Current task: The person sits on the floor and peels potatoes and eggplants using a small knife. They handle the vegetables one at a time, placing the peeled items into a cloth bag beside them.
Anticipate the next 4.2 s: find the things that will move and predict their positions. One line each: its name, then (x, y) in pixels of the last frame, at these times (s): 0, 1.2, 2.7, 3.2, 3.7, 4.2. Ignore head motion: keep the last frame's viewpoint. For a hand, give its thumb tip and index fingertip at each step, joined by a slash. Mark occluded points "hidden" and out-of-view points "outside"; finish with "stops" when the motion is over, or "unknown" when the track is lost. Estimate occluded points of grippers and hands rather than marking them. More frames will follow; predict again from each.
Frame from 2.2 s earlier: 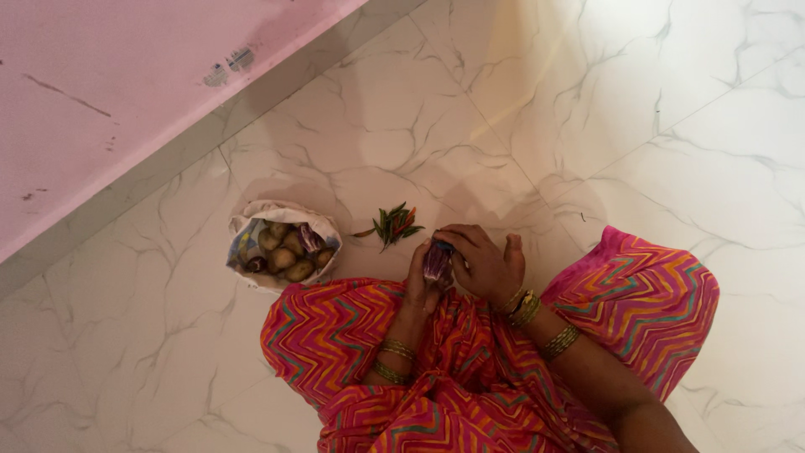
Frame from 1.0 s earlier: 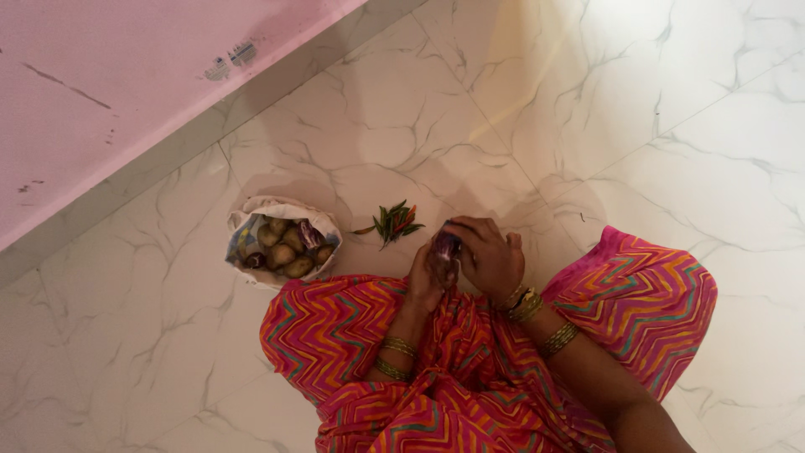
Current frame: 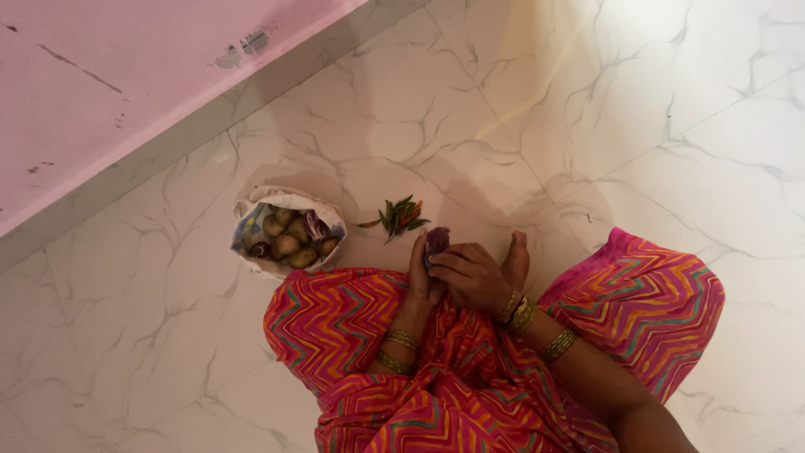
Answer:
purple striped eggplant: (436, 244) (440, 252) (439, 245) (446, 249) (451, 255) (444, 247)
small blue cloth: (429, 258) (468, 233) (459, 234) (456, 232) (464, 236) (451, 233)
left hand: (421, 232)/(446, 233) (429, 237)/(451, 245) (421, 228)/(445, 242) (429, 229)/(451, 249) (449, 237)/(451, 234) (425, 230)/(449, 246)
right hand: (444, 276)/(434, 267) (467, 236)/(465, 216) (461, 242)/(460, 223) (470, 244)/(458, 224) (465, 231)/(463, 220) (452, 242)/(448, 227)

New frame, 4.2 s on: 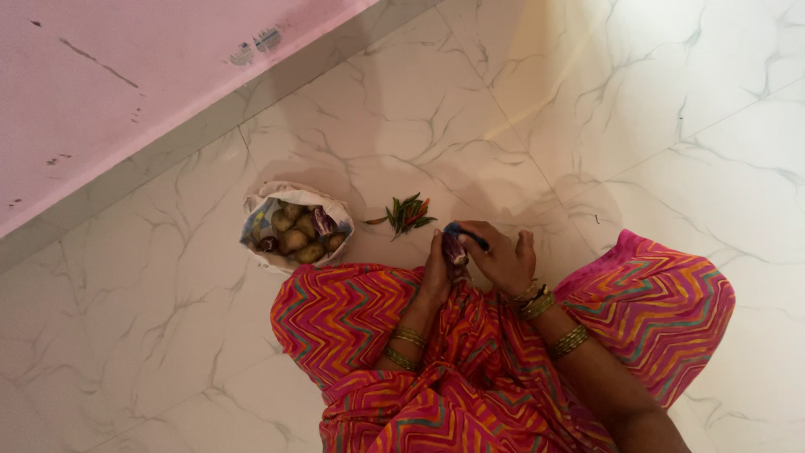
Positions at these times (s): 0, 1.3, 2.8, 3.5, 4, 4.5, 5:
small blue cloth: (463, 234) (461, 239) (450, 246) (471, 244) (439, 255) (440, 257) (470, 246)
left hand: (436, 229)/(460, 247) (432, 230)/(455, 242) (427, 234)/(452, 230) (435, 231)/(451, 227) (424, 228)/(447, 230) (421, 235)/(447, 236) (437, 232)/(460, 226)
right hand: (463, 243)/(460, 227) (470, 242)/(454, 228) (454, 254)/(458, 239) (455, 247)/(468, 234) (451, 266)/(444, 250) (450, 272)/(444, 262) (469, 248)/(466, 234)

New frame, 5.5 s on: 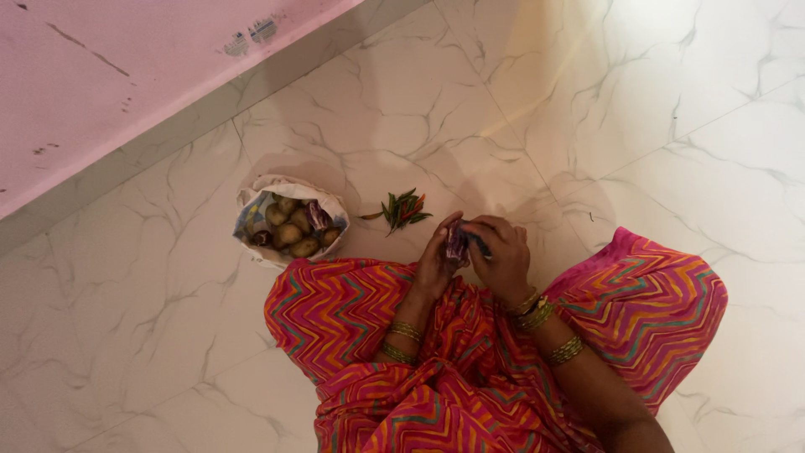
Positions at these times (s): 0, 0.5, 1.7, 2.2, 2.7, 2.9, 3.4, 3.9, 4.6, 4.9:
small blue cloth: (473, 242) (454, 247) (461, 230) (451, 252) (459, 230) (450, 247) (469, 243) (482, 231) (484, 232) (476, 236)
left hand: (442, 227)/(461, 213) (442, 225)/(464, 223) (441, 227)/(456, 220) (432, 225)/(456, 223) (437, 229)/(458, 226) (436, 227)/(459, 228) (437, 219)/(465, 217) (446, 226)/(469, 234) (452, 229)/(474, 226) (449, 226)/(471, 226)
right hand: (468, 240)/(464, 225) (461, 247)/(456, 235) (464, 237)/(465, 216) (454, 268)/(444, 253) (466, 242)/(461, 229) (455, 263)/(447, 250) (467, 245)/(466, 232) (475, 227)/(475, 218) (486, 220)/(485, 205) (481, 230)/(479, 210)

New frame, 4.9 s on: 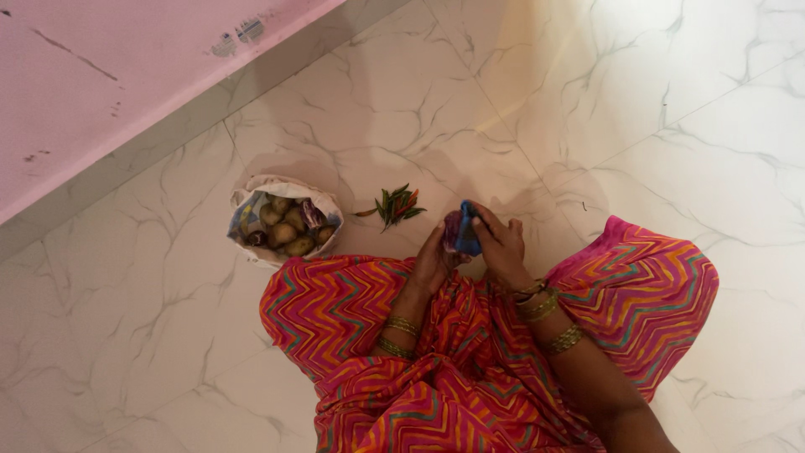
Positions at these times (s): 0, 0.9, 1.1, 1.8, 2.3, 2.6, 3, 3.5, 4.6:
purple striped eggplant: (453, 232) (440, 227) (446, 229) (444, 224) (444, 217) (451, 231) (441, 222) (440, 221) (446, 230)
small blue cloth: (468, 229) (463, 220) (471, 222) (462, 224) (446, 233) (465, 218) (439, 232) (436, 237) (439, 244)
left hand: (441, 220)/(463, 219) (425, 219)/(455, 214) (431, 219)/(458, 220) (430, 217)/(455, 217) (434, 217)/(451, 220) (441, 224)/(453, 219) (430, 219)/(446, 218) (429, 215)/(448, 214) (429, 219)/(455, 213)
right hand: (472, 223)/(470, 203) (475, 222)/(468, 214) (473, 218)/(472, 206) (459, 230)/(467, 205) (461, 240)/(450, 230) (469, 226)/(459, 211) (449, 252)/(432, 246) (453, 257)/(435, 246) (455, 252)/(445, 246)

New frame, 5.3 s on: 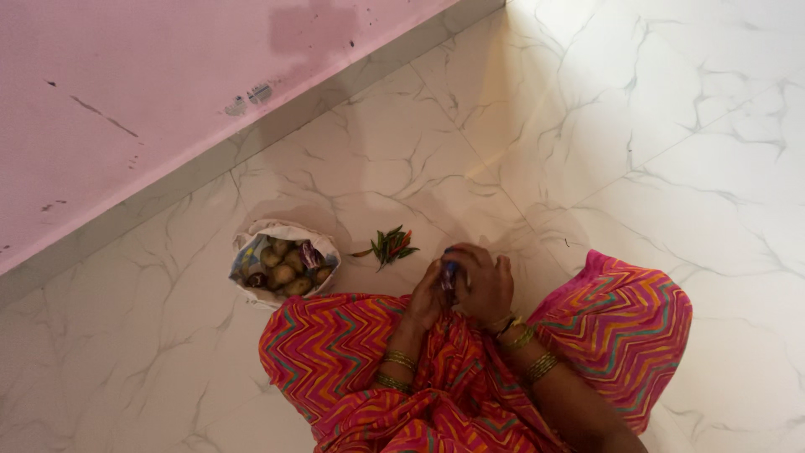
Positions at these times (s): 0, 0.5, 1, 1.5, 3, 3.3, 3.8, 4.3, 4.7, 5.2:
purple striped eggplant: (448, 277) (439, 276) (431, 269) (441, 276) (419, 267) (440, 279) (436, 274) (437, 272) (437, 276) (434, 266)
small blue cloth: (452, 268) (438, 285) (425, 292) (467, 250) (418, 275) (442, 261) (439, 267) (455, 253) (433, 265) (435, 262)
left hand: (434, 261)/(451, 260) (427, 259)/(450, 260) (416, 259)/(445, 253) (426, 258)/(450, 264) (403, 263)/(431, 250) (423, 265)/(450, 269) (426, 259)/(449, 256) (422, 257)/(444, 255) (426, 259)/(444, 259) (419, 261)/(438, 259)
right hand: (459, 272)/(449, 257) (452, 287)/(436, 271) (434, 291)/(420, 278) (470, 247)/(469, 234) (433, 298)/(413, 286) (452, 269)/(438, 249) (437, 273)/(432, 250) (453, 256)/(448, 238) (444, 273)/(427, 257) (441, 296)/(425, 275)

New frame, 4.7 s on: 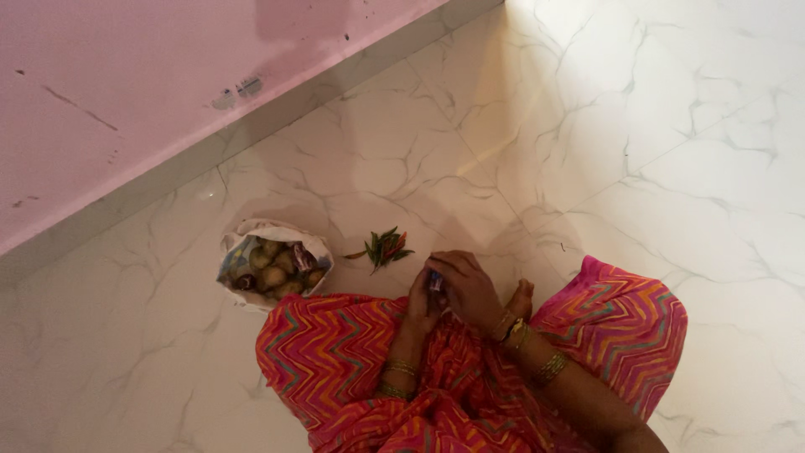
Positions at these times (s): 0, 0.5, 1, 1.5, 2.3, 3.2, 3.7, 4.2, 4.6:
small blue cloth: (435, 269) (436, 266) (437, 262) (449, 259) (455, 255) (459, 262) (448, 255) (429, 271) (447, 262)
right hand: (446, 277)/(429, 261) (442, 300)/(427, 279) (450, 282)/(438, 264) (458, 262)/(445, 245) (459, 259)/(450, 242) (456, 263)/(451, 247) (458, 261)/(448, 247) (443, 283)/(432, 271) (442, 273)/(445, 247)

